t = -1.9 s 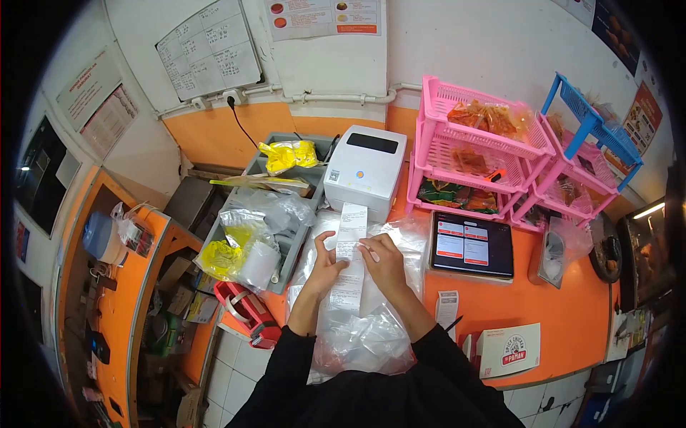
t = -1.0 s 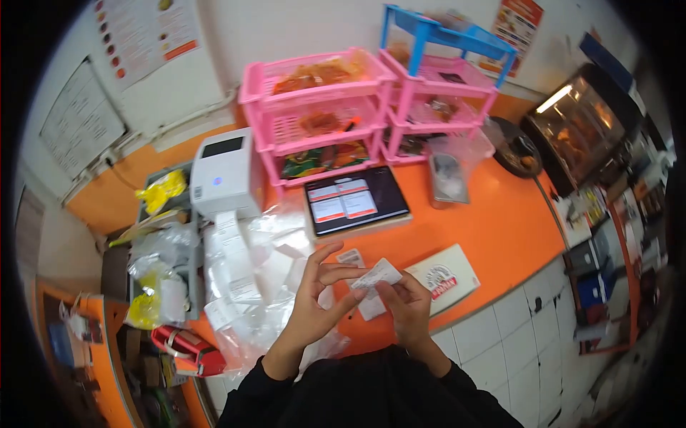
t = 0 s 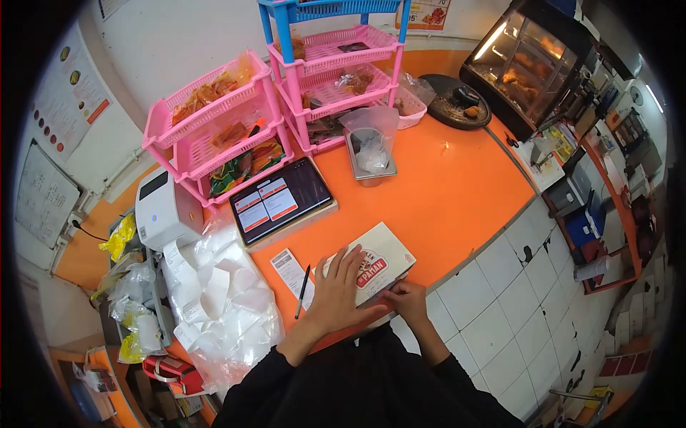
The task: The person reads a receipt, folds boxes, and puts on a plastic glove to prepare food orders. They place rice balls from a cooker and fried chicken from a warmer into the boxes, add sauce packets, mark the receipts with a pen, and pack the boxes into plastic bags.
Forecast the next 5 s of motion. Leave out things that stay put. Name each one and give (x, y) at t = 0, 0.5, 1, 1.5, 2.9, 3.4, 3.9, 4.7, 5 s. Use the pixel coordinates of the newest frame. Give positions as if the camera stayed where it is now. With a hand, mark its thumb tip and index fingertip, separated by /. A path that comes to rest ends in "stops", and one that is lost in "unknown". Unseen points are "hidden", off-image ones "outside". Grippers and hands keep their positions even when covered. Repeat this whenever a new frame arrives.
clear plastic carrier bag: hidden hidden (223, 342) (207, 349) (128, 412) (146, 396) (205, 404) (216, 413) (159, 385)
left hand: (373, 298)/(361, 253) (329, 304)/(307, 264) (198, 336)/(194, 331) (233, 353)/(228, 344) (172, 381)/(178, 347) (121, 349)/(102, 328) (177, 401)/(170, 405) (203, 407)/(204, 407) (165, 366)/(161, 386)
right hand: (382, 287)/(390, 295) (430, 270)/(415, 279) (255, 350)/(249, 339) (243, 354)/(239, 344) (160, 309)/(169, 319) (204, 351)/(163, 325) (250, 322)/(234, 314) (282, 295)/(303, 299) (227, 288)/(215, 293)

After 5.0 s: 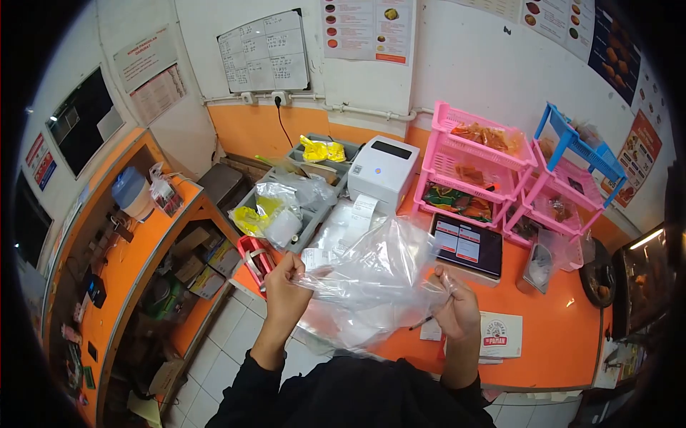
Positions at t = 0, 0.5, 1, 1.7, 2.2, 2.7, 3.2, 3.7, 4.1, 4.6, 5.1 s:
clear plastic carrier bag: (373, 280) (356, 272) (361, 273) (367, 302) (359, 291) stops
clear plastic glove: hidden hidden hidden hidden (307, 187) (305, 175) (365, 238) (433, 361) (441, 308) (366, 279) hidden
clear plastic glove: hidden hidden hidden hidden hidden hidden hidden (312, 196) (311, 187) (294, 157) (362, 281)
left hand: (324, 268)/(300, 275) (281, 215)/(277, 204) (324, 246)/(314, 232) (333, 293)/(345, 277) (309, 176)/(306, 166) (293, 154)/(291, 149) (338, 232)/(343, 227) (318, 188)/(312, 181) (308, 170)/(306, 170) (273, 139)/(275, 144) (363, 297)/(362, 292)
right hand: (450, 270)/(439, 265) (421, 235)/(425, 232) (352, 287)/(362, 257) (377, 323)/(381, 281) (346, 302)/(352, 278) (367, 302)/(373, 274) (379, 267)/(397, 241) (396, 351)/(376, 327) (430, 278)/(420, 282) (370, 288)/(369, 278) (450, 305)/(451, 296)

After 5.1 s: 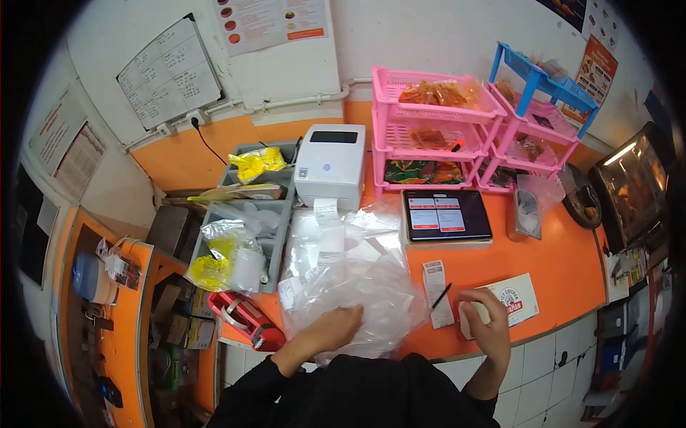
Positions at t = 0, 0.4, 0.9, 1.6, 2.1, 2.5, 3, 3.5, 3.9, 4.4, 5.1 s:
white printed label sticker: hidden hidden hidden (350, 322) (355, 333) (355, 333) (355, 333) (355, 333) (358, 334) (362, 334) hidden
cream and red chicken box: (509, 302) (509, 302) (499, 309) (351, 296) (353, 310) (353, 310) (353, 310) (357, 309) stops
cream and red chicken box: (465, 321) (465, 321) (420, 326) (344, 327) hidden hidden hidden hidden hidden hidden hidden
clear plastic carrier bag: (354, 310) (354, 310) (354, 310) (354, 310) (353, 338) (352, 331) (357, 330) (357, 326) (360, 322) stops
left hand: (362, 317)/(358, 311) (394, 314)/(380, 286) (483, 313)/(458, 296) (312, 299)/(308, 282) (306, 297)/(295, 279) (306, 274)/(299, 276) (312, 273)/(311, 271) (304, 322)/(299, 314) (330, 336)/(316, 313) (337, 337)/(316, 321) (316, 329)/(309, 323)
right hand: (463, 305)/(461, 294) (550, 292)/(547, 288) (527, 302)/(510, 304) (409, 286)/(386, 287) (403, 307)/(411, 292) (402, 286)/(408, 283) (407, 279)/(409, 278) (417, 316)/(413, 322) (422, 315)/(416, 320) (421, 319)/(413, 323) (437, 308)/(432, 305)

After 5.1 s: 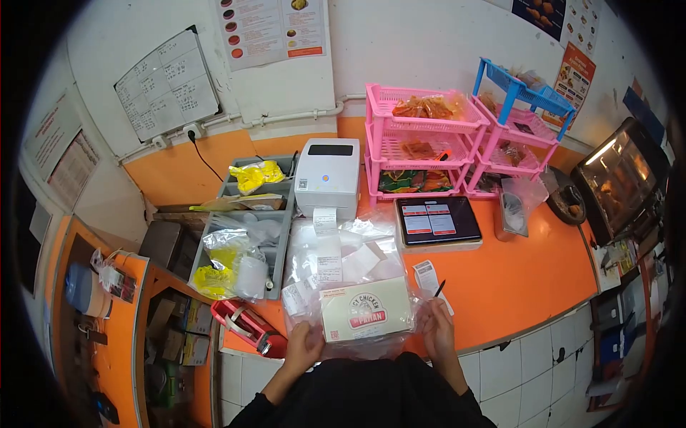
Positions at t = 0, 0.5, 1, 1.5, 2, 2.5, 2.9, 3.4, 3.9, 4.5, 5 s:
cream and red chicken box: (366, 310) (365, 321) (401, 286) (539, 264) (565, 260) (565, 260) (565, 260) (565, 260) (565, 260) (565, 260) (544, 268)
cream and red chicken box: hidden (346, 299) (390, 319) (532, 292) hidden hidden hidden hidden hidden hidden hidden
clear plastic carrier bag: (366, 321) (362, 321) (408, 292) (542, 263) (545, 263) (545, 263) (539, 266) (508, 280) (517, 283) (522, 274) (503, 267)
white paper receipt: (431, 286) (431, 286) (431, 286) (431, 286) (434, 289) (544, 226) (503, 277) (498, 283) (509, 282) (523, 281) (515, 284)
left hand: (322, 332)/(315, 327) (324, 314)/(316, 284) (330, 292)/(327, 200) (530, 233)/(522, 202) (444, 322)/(443, 306) (548, 270)/(563, 253) (509, 250)/(508, 240) (511, 299)/(505, 236) (505, 286)/(511, 261) (512, 268)/(511, 263) (508, 296)/(502, 264)
right hand: (438, 303)/(432, 300) (418, 300)/(424, 275) (524, 262)/(517, 218) (586, 240)/(587, 224) (592, 240)/(596, 231) (568, 223)/(547, 218) (520, 271)/(506, 259) (515, 283)/(497, 272) (525, 290)/(515, 277) (538, 304)/(542, 257) (510, 278)/(510, 259)

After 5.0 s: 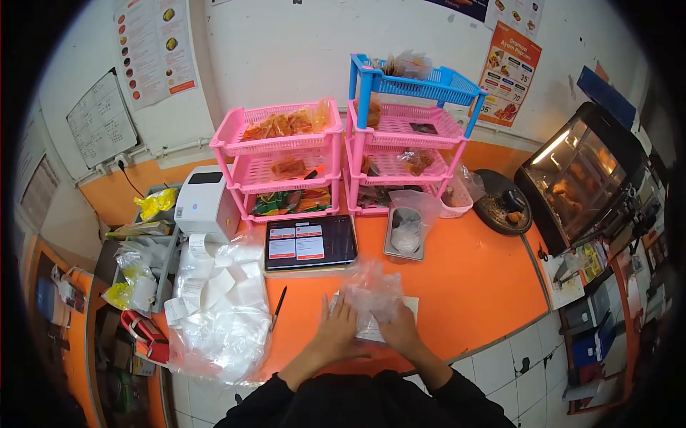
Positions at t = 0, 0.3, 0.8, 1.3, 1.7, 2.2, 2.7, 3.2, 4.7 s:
cream and red chicken box: (381, 318) (383, 316) (336, 313) (338, 320) stops
clear plastic carrier bag: (371, 300) (356, 309) (342, 309) (352, 318) (347, 313) (347, 324) (342, 325) (337, 314) (336, 311)
white paper receipt: (374, 323) (364, 325) (347, 327) hidden hidden hidden (342, 335) stops
small steel pan with plastic bag: (405, 233) (405, 233) (405, 233) (413, 245) (416, 249) (401, 241) stops
left hand: (372, 335)/(362, 297) (390, 320)/(377, 288) (336, 310)/(344, 293) (338, 315)/(340, 305) (335, 324)/(331, 310) (328, 327)/(329, 316) (319, 317)/(324, 307) (328, 316)/(322, 307) (329, 315)/(320, 311)
right hand: (377, 314)/(379, 291) (356, 308)/(366, 287) (424, 213)/(419, 209) (419, 242)/(424, 241) (419, 246)/(419, 240) (392, 212)/(393, 211) (356, 290)/(355, 286) (355, 322)/(352, 314) (349, 308)/(354, 304)

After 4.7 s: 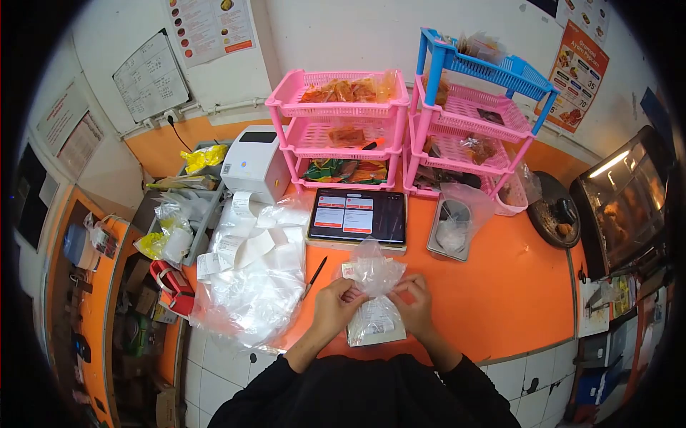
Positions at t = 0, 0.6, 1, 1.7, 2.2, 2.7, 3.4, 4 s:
left hand: (366, 295)/(357, 289) (365, 289)/(360, 294) (364, 290)/(359, 293) (369, 289)/(360, 287) (364, 289)/(362, 292) (365, 289)/(363, 293) (357, 311)/(361, 298) (353, 311)/(361, 311)
right hand: (387, 291)/(394, 287) (375, 303)/(374, 298) (373, 299)/(374, 295) (390, 285)/(397, 283) (371, 303)/(372, 298) (369, 306)/(371, 302) (367, 313)/(368, 307) (373, 305)/(383, 297)

